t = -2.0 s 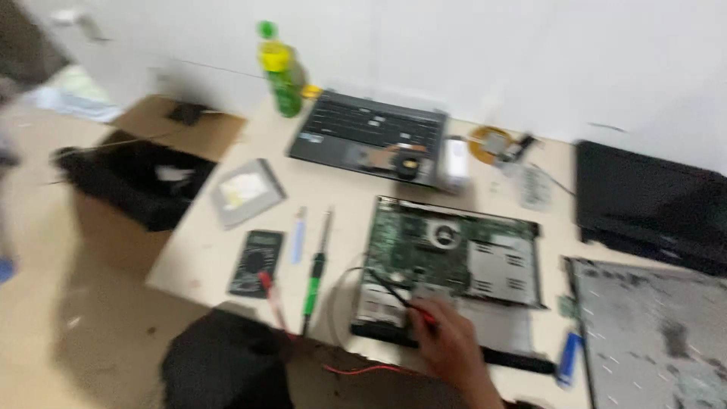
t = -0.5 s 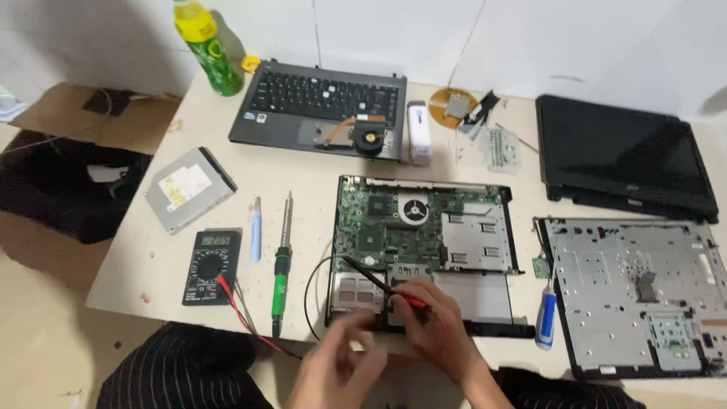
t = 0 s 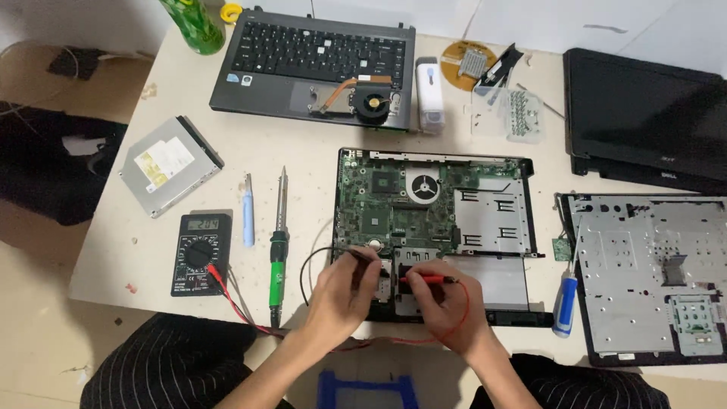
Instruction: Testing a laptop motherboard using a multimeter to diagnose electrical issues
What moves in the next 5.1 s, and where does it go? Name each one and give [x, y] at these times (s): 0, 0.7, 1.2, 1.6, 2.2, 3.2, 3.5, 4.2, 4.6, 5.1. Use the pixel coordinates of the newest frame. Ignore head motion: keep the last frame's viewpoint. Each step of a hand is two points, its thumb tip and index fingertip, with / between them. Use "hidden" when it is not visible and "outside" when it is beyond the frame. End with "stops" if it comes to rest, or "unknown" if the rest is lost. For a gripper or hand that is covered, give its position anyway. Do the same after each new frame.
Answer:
red multimeter probe: [432, 279] [433, 281] [433, 278] [431, 279] [422, 280] [424, 279] [467, 231] [455, 235] stops
black multimeter probe: [363, 258] [366, 263] [369, 266] [360, 265] [362, 266] [363, 262] [387, 226] stops
left hand: [374, 265]/[380, 267] [377, 267]/[380, 268] [381, 270]/[380, 280] [373, 269]/[376, 274] [373, 268]/[377, 272] [374, 264]/[379, 269] [398, 225]/[400, 226] stops
right hand: [414, 274]/[410, 276] [417, 278]/[411, 281] [417, 274]/[413, 277] [411, 275]/[406, 280] [405, 277]/[403, 277] [406, 276]/[401, 277] [445, 224]/[440, 230] [439, 227]/[438, 228] stops

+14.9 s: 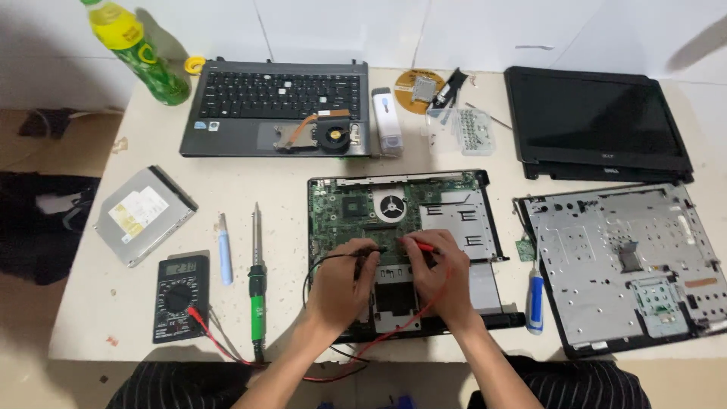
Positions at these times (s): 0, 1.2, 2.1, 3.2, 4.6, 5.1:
right hand: [407, 239]/[405, 236] [412, 245]/[412, 240] [409, 249]/[405, 249] [402, 239]/[403, 238] [408, 249]/[405, 251] [411, 248]/[407, 252]

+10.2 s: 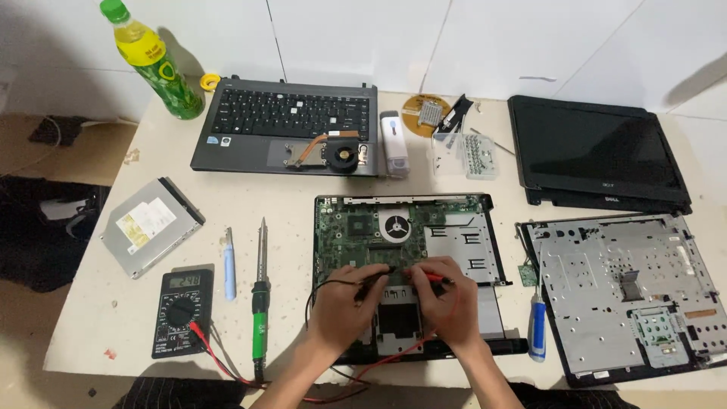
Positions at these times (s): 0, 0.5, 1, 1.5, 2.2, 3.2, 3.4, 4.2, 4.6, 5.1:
red multimeter probe: [433, 277] [431, 275] [424, 279] [416, 285] stops
right hand: [418, 269]/[414, 269] [414, 268]/[411, 264] [412, 271]/[404, 261] stops

